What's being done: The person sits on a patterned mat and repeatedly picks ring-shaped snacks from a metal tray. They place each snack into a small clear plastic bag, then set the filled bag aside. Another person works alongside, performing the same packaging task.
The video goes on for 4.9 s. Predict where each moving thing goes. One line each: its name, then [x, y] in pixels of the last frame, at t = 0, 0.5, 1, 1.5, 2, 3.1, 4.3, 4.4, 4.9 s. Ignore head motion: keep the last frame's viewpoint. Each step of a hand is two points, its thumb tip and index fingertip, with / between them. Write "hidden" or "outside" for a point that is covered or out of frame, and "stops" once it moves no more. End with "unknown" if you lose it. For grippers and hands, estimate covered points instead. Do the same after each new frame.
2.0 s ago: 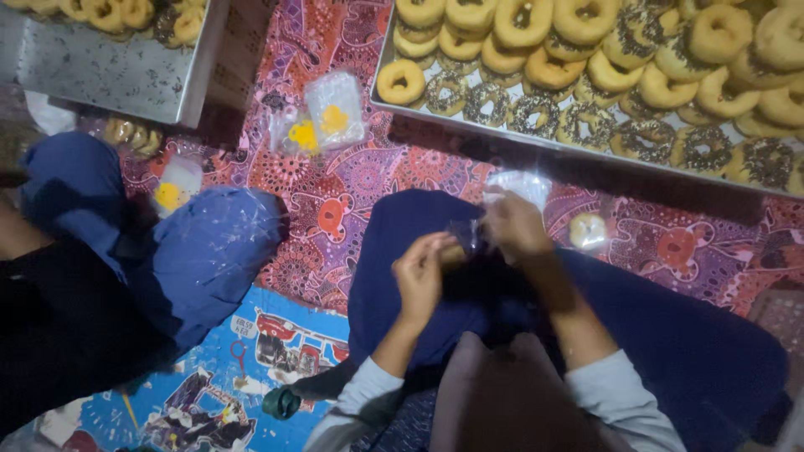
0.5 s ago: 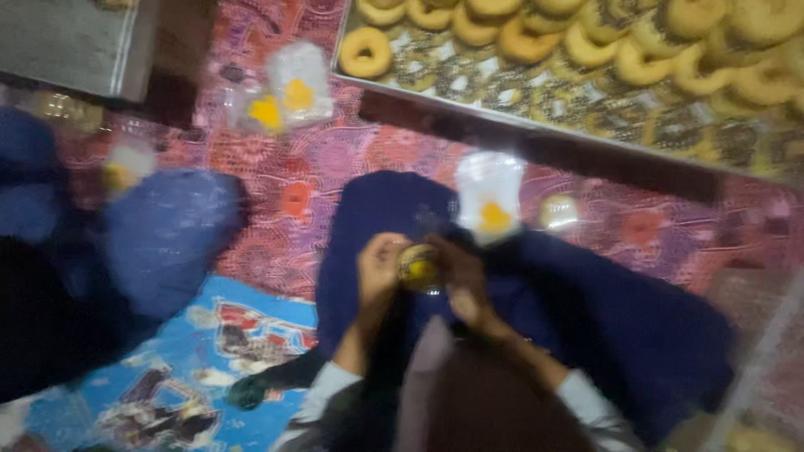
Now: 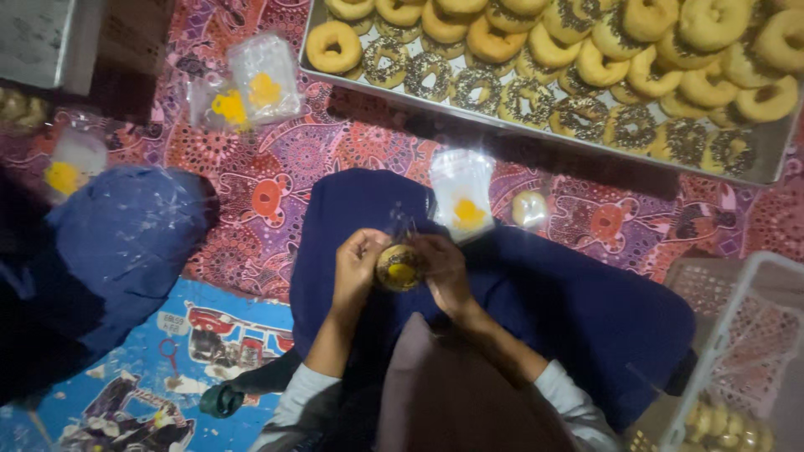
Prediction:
sprinkled donut: [398, 267] [400, 248] [541, 197] [529, 210] [506, 189] hidden hidden hidden [515, 213]
clear plastic bag with yellow logo: [400, 260] [402, 242] [544, 194] [533, 206] [511, 187] hidden hidden hidden [515, 211]
clear plastic bag with yellow logo: hidden hidden hidden hidden hidden hidden [497, 178] [504, 170] [401, 133]
left hand: [384, 240]/[389, 241] [384, 245]/[380, 256] [475, 178]/[462, 165] [473, 179]/[478, 172] [503, 186]/[501, 179] [489, 190]/[480, 170] [497, 172]/[495, 167] [486, 163]/[485, 158] [400, 136]/[389, 110]
right hand: [427, 241]/[417, 237] [434, 244]/[433, 233] [561, 188]/[556, 190] [538, 203]/[550, 202] [577, 184]/[577, 182] [552, 198]/[573, 179] [525, 179]/[524, 167] [531, 180]/[533, 163] [425, 183]/[416, 172]

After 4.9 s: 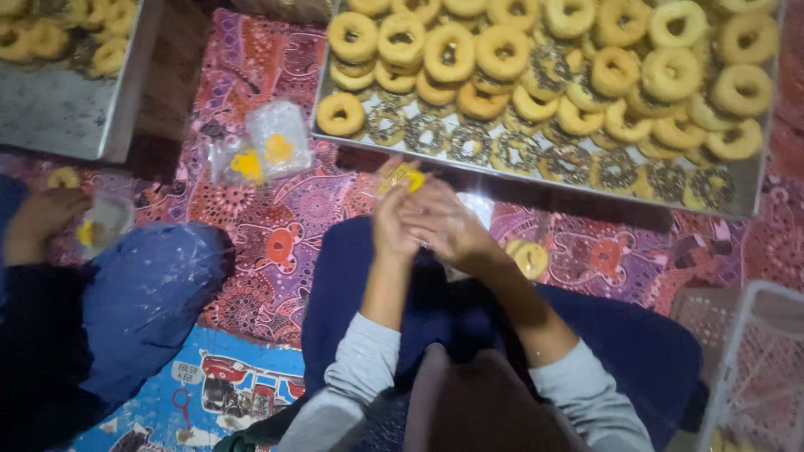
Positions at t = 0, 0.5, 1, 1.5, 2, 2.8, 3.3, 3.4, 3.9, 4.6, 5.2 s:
sprinkled donut: [340, 114] [350, 115] [392, 193] [427, 200] [459, 184] [521, 153] [521, 153] [521, 153] [511, 149] [417, 223] [373, 294]
clear plastic bag with yellow logo: [404, 186] [309, 190] [353, 178] [360, 163] [421, 186] [466, 212] [439, 188] [465, 191] [419, 184] [419, 214] [380, 281]
left hand: [404, 188]/[394, 166] [279, 183]/[299, 165] [315, 180]/[338, 149] [352, 157]/[380, 148] [438, 186]/[447, 183] [441, 205]/[442, 197] [423, 208]/[456, 193] [455, 212]/[473, 187] [388, 168]/[410, 164] [472, 293]/[453, 238] [365, 268]/[373, 260]
right hand: [426, 229]/[418, 219] [336, 120]/[349, 97] [397, 212]/[408, 176] [446, 222]/[446, 193] [456, 218]/[452, 195] [498, 226]/[493, 210] [464, 224]/[462, 192] [462, 221]/[455, 197] [488, 165]/[536, 139] [441, 242]/[441, 206] [382, 290]/[376, 274]

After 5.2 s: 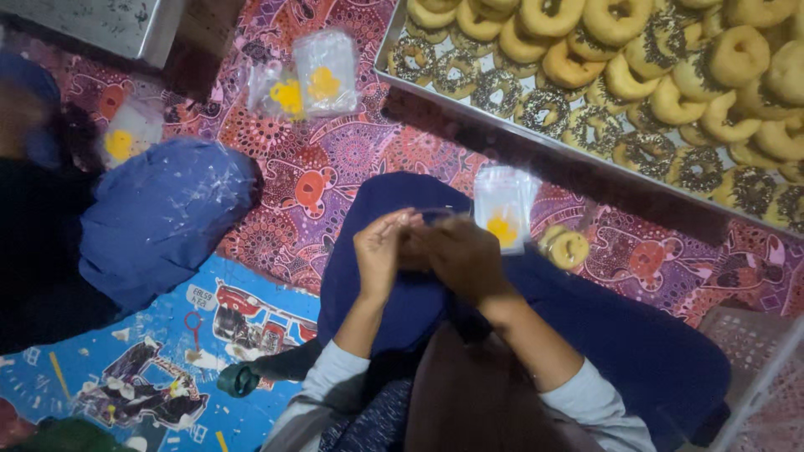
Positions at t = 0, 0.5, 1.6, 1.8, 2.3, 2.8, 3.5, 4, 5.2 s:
sprinkled donut: [416, 247] [431, 243] [448, 207] [461, 201] [484, 237] [566, 243] hidden hidden hidden
clear plastic bag with yellow logo: [418, 236] [429, 232] [439, 201] [446, 195] [477, 237] [555, 243] hidden hidden hidden
sprinkled donut: [616, 13] [616, 13] [616, 13] [616, 13] [616, 13] [616, 13] [616, 13] [616, 13] [612, 119]
clear plastic bag with yellow logo: hidden hidden hidden hidden hidden hidden [513, 193] [573, 185] [490, 83]
left hand: [403, 219]/[411, 213] [416, 236]/[422, 218] [415, 196]/[413, 186] [424, 188]/[421, 185] [470, 261]/[469, 262] [541, 220]/[540, 217] [508, 194]/[512, 191] [576, 193]/[576, 151] [478, 75]/[477, 60]
right hand: [422, 245]/[418, 228] [449, 254]/[441, 229] [447, 175]/[444, 181] [463, 165]/[461, 172] [488, 252]/[486, 242] [580, 231]/[590, 225] [770, 410]/[792, 426] [599, 193]/[599, 188] [596, 118]/[617, 95]

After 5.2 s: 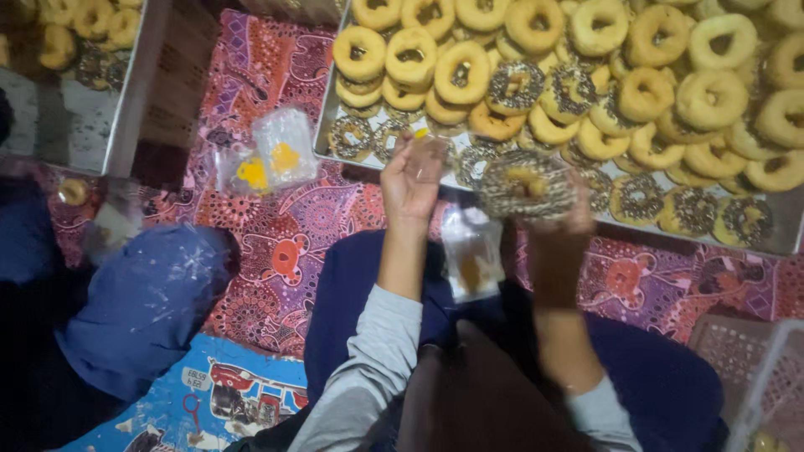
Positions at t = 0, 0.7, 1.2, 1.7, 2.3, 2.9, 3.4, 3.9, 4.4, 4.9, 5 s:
sprinkled donut: [526, 186] [469, 214] [482, 204] [389, 316] [385, 320] [380, 320] [438, 276] [470, 281] [501, 286] [531, 290] [531, 290]
clear plastic bag with yellow logo: [423, 151] [461, 185] [478, 199] [389, 308] [399, 303] [381, 313] [438, 273] [468, 278] [499, 283] [532, 287] [532, 287]
clear plastic bag with yellow logo: hidden hidden hidden hidden hidden hidden hidden [478, 238] [499, 237] [512, 231] [508, 247]
left hand: [411, 146]/[407, 132] [449, 152]/[445, 126] [466, 249]/[441, 195] [373, 296]/[380, 292] [369, 310]/[373, 297] [345, 294]/[361, 292] [422, 290]/[422, 291] [484, 254]/[490, 241] [487, 225]/[486, 222] [508, 216]/[507, 211] [538, 241]/[539, 230]
right hand: [514, 184]/[523, 166] [492, 245]/[494, 204] [494, 236]/[509, 194] [402, 305]/[402, 295] [429, 263]/[423, 250] [395, 291]/[388, 287] [455, 280]/[458, 275] [510, 242]/[521, 228] [504, 262]/[507, 255] [553, 251]/[580, 225] [543, 248]/[541, 224]

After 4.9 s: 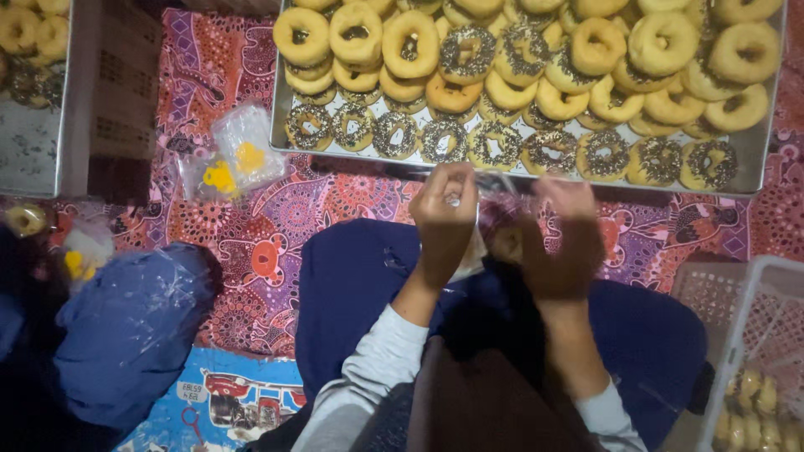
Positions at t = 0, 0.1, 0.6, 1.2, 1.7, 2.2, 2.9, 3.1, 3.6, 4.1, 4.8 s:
sprinkled donut: [597, 46] [597, 46] [607, 32] [458, 180] [382, 281] [338, 317] [354, 305] [337, 291] [442, 269] hidden hidden
clear plastic bag with yellow logo: [475, 191] [471, 206] [450, 140] [437, 163] [375, 263] [355, 300] [363, 299] [349, 285] [446, 265] hidden hidden
clear plastic bag with yellow logo: hidden hidden hidden hidden hidden hidden hidden hidden hidden [456, 217] [433, 215]
left hand: [468, 176]/[467, 171] [499, 196]/[498, 185] [425, 115]/[434, 108] [391, 157]/[421, 122] [378, 281]/[380, 280] [346, 284]/[352, 271] [332, 276]/[350, 273] [318, 296]/[326, 293] [421, 280]/[419, 277] [466, 237]/[469, 222] [424, 217]/[410, 194]
right hand: [513, 204]/[536, 173] [505, 203]/[500, 179] [571, 56]/[626, 5] [451, 201]/[485, 160] [402, 273]/[399, 258] [356, 297]/[344, 283] [376, 275]/[359, 275] [377, 267]/[377, 263] [457, 259]/[459, 244] [479, 216]/[485, 196] [443, 252]/[433, 240]

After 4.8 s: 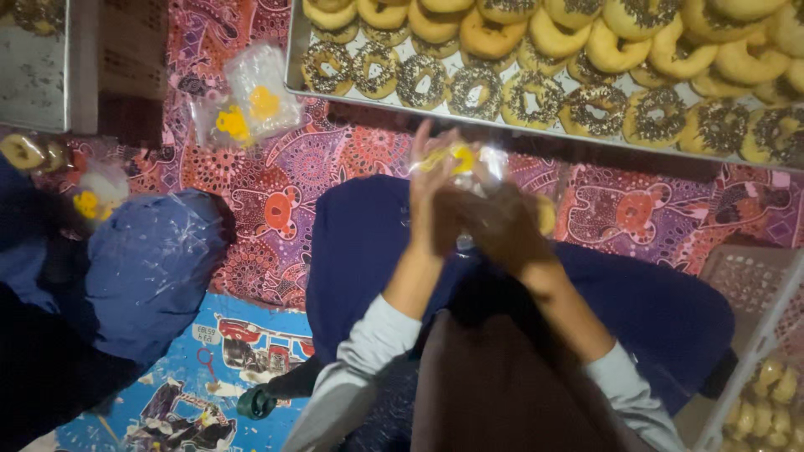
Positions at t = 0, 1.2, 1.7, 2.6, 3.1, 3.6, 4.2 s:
sprinkled donut: [509, 5] [440, 145] [380, 265] [385, 262] [384, 269] [378, 253] [392, 265]
clear plastic bag with yellow logo: [457, 166] [421, 141] [385, 254] [386, 255] [390, 255] [379, 247] [391, 253]
left hand: [449, 167]/[434, 141] [465, 190]/[418, 143] [364, 234]/[376, 227] [374, 248]/[383, 236] [364, 238]/[373, 231] [368, 243]/[373, 228] [344, 251]/[329, 232]
right hand: [465, 207]/[455, 193] [442, 168]/[448, 114] [382, 267]/[381, 267] [389, 249]/[373, 221] [390, 265]/[385, 256] [378, 251]/[358, 213] [398, 252]/[385, 232]

